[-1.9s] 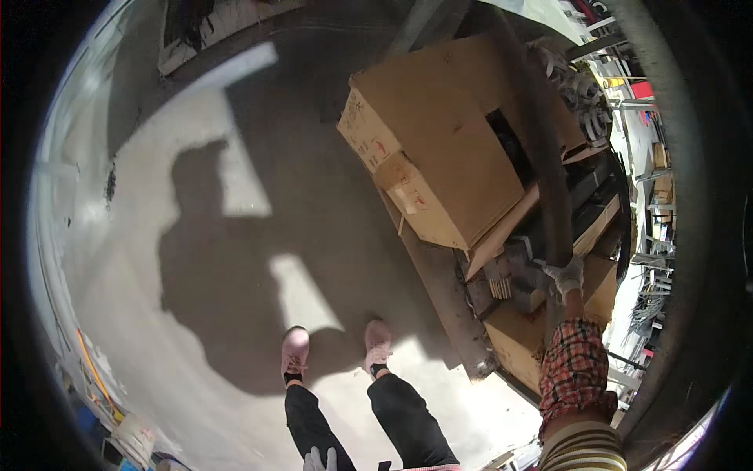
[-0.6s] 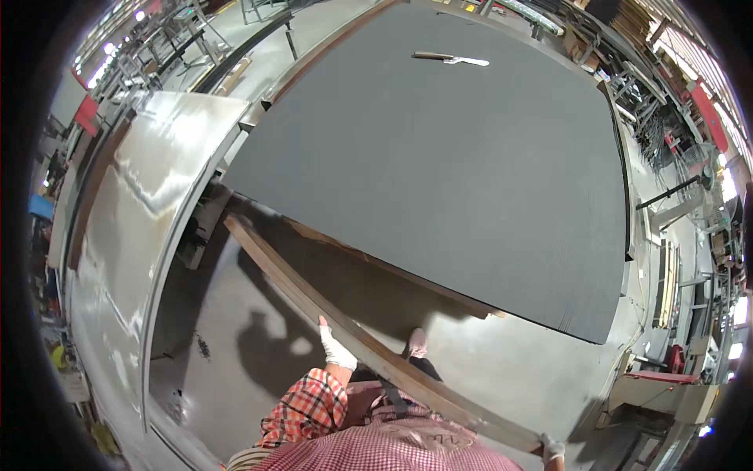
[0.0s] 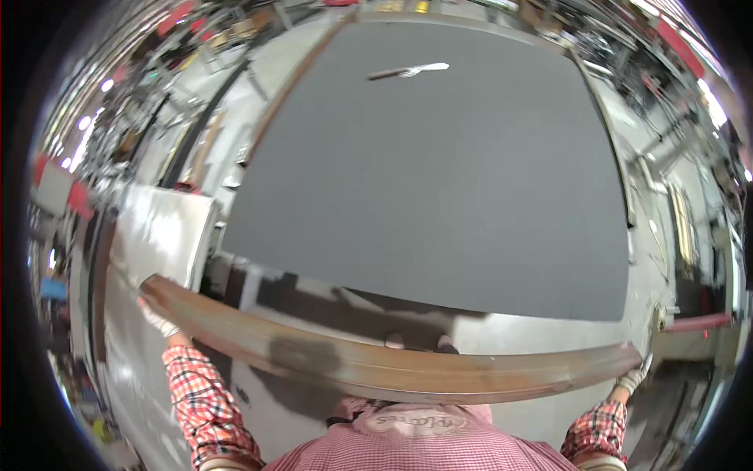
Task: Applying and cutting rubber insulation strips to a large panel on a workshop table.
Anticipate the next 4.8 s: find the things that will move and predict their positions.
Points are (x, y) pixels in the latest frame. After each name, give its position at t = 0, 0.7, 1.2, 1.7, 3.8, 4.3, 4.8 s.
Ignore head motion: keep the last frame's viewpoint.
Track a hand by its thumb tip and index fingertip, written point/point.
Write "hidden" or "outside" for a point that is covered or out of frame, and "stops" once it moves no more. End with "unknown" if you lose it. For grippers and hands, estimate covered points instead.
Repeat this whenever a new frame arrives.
long rusty metal bar: (394, 374) (429, 370) (449, 328) (463, 291) (412, 320) (394, 341) (392, 306)
stack of large dark rubber sheets: (435, 171) (435, 171) (435, 171) (455, 160) (439, 177) (436, 81) (436, 81)
left hand: (142, 299)/(155, 276) (195, 237)/(206, 238) (203, 208)/(214, 211) (205, 191)/(215, 196) (193, 233)/(201, 231) (198, 246)/(194, 247) (246, 205)/(229, 201)
right hand: (649, 354)/(637, 346) (654, 359)/(644, 346) (660, 314)/(650, 307) (672, 270)/(660, 270) (651, 321)/(644, 317) (630, 327)/(637, 332) (613, 260)/(627, 275)

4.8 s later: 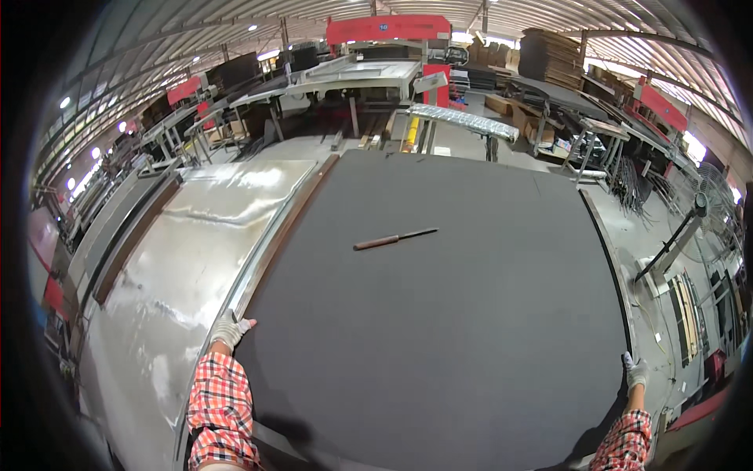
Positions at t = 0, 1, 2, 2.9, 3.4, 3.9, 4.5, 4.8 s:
long rusty metal bar: (410, 432) (404, 364) (410, 267) (472, 311) hidden hidden hidden hidden
left hand: (255, 325)/(234, 314) (234, 287)/(241, 289) (276, 198)/(281, 201) (411, 251)/(415, 266) (436, 289)/(439, 300) (452, 318)/(447, 321) (617, 275)/(614, 279) (644, 242)/(642, 248)
right hand: (627, 355)/(640, 362) (624, 285)/(631, 287) (585, 209)/(596, 210) (620, 273)/(610, 276) (550, 244)/(545, 247) (547, 337)/(546, 340) (627, 350)/(625, 354) (645, 258)/(644, 266)

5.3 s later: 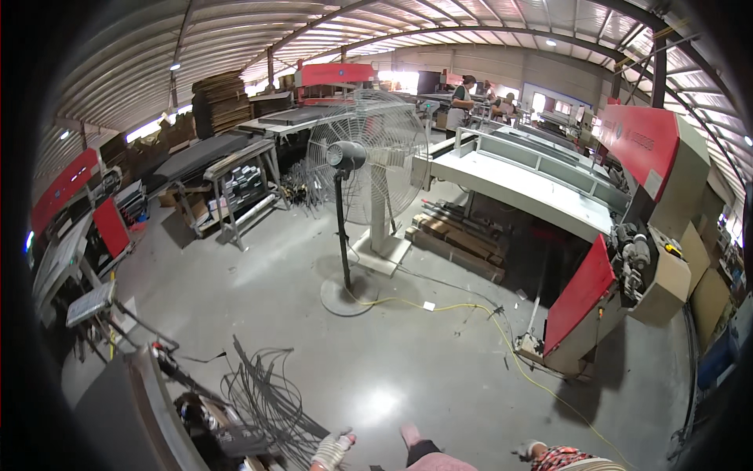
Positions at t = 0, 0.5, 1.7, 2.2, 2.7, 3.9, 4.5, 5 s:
stack of white paper labels: hidden hidden hidden hidden (135, 414) (157, 437) (107, 372) (92, 329)
left hand: (353, 437)/(350, 431) (291, 343)/(296, 348) (192, 326)/(195, 327) (193, 340)/(199, 345) (144, 370)/(149, 376) (170, 441)/(177, 452) (124, 379)/(129, 388) (110, 345)/(112, 352)
right hand: (515, 454)/(519, 449) (365, 302)/(371, 301) (242, 248)/(245, 250) (171, 271)/(174, 275) (110, 294)/(110, 298) (108, 338)/(108, 346) (108, 345)/(107, 354) (106, 336)/(110, 341)

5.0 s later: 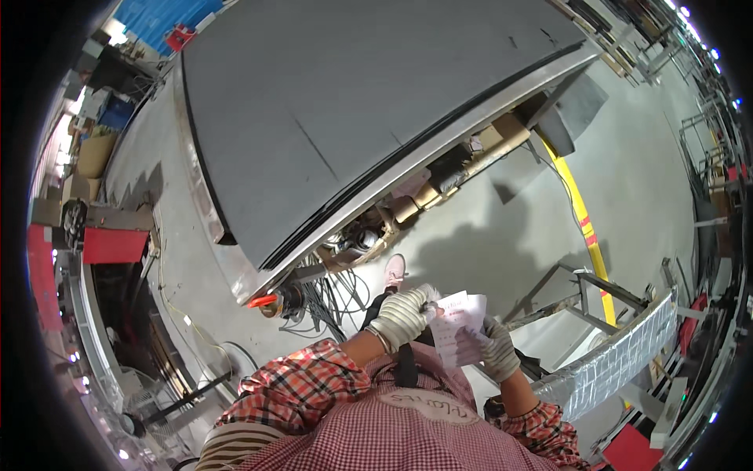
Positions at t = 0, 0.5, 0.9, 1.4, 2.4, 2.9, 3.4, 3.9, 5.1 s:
stack of white paper labels: (459, 327) (380, 312) (294, 266) (301, 234) (239, 197) (229, 197) (242, 178) (312, 150) (468, 98)
white paper label with red print: hidden hidden (280, 213) (259, 208) (274, 182) (284, 167) stops
white paper label with red print: hidden hidden hidden hidden (270, 224) (265, 212) (249, 194) stops
left hand: (436, 309)/(435, 291) (376, 293)/(376, 284) (245, 207)/(248, 200) (230, 205)/(232, 194) (232, 202)/(241, 203) (228, 193)/(235, 184) (226, 182)/(209, 154) (324, 175)/(317, 171) (418, 120)/(407, 121)
right hand: (469, 329)/(465, 321) (420, 317)/(418, 302) (346, 267)/(348, 256) (355, 237)/(357, 241) (282, 201)/(292, 199) (290, 197)/(287, 182) (290, 190)/(298, 187) (353, 165)/(358, 182) (460, 133)/(449, 144)

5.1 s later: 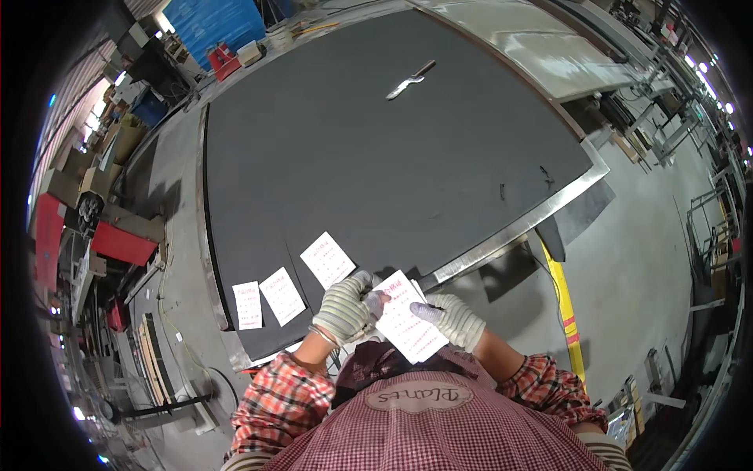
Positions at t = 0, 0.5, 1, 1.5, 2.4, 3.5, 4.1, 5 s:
stack of white paper labels: (407, 316) (440, 309) (462, 309) (489, 295) (512, 261) (371, 197) (397, 178) (397, 178)
white paper label with red print: hidden hidden (456, 250) (427, 214) stops
left hand: (381, 295)/(375, 288) (360, 231)/(359, 217) (433, 246)/(429, 243) (478, 262)/(473, 250) (507, 228)/(500, 228) (366, 183)/(349, 176) (547, 200)/(533, 174) (543, 159)/(539, 173)
right hand: (414, 310)/(409, 308) (449, 313)/(441, 308) (474, 306)/(465, 300) (500, 300)/(490, 298) (525, 253)/(512, 263) (559, 197)/(551, 172) (558, 196)/(551, 173) (565, 188)/(561, 171)

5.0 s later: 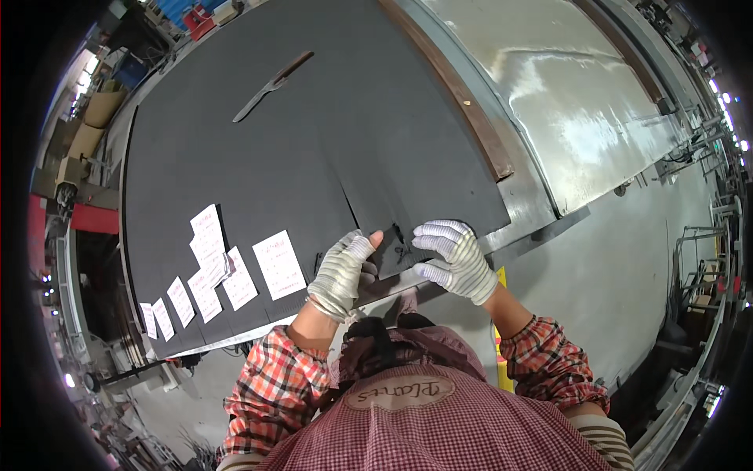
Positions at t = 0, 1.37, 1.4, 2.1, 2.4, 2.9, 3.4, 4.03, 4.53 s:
bunch of dark rubber strips: (371, 218) (376, 196) (376, 197) (366, 191) (362, 187) (360, 184) (363, 184) (395, 187) (380, 206)
left hand: (376, 232)/(371, 248) (396, 225)/(386, 226) (394, 226)/(391, 228) (393, 227)/(382, 226) (381, 228)/(386, 223) (375, 227)/(380, 233) (370, 227)/(380, 227) (359, 259)/(336, 232) (397, 269)/(401, 273)
right hand: (420, 270)/(422, 242) (418, 257)/(418, 234) (418, 257)/(417, 234) (406, 230)/(403, 201) (405, 231)/(403, 200) (389, 268)/(403, 246) (399, 257)/(397, 249) (430, 295)/(425, 282) (421, 316)/(411, 297)

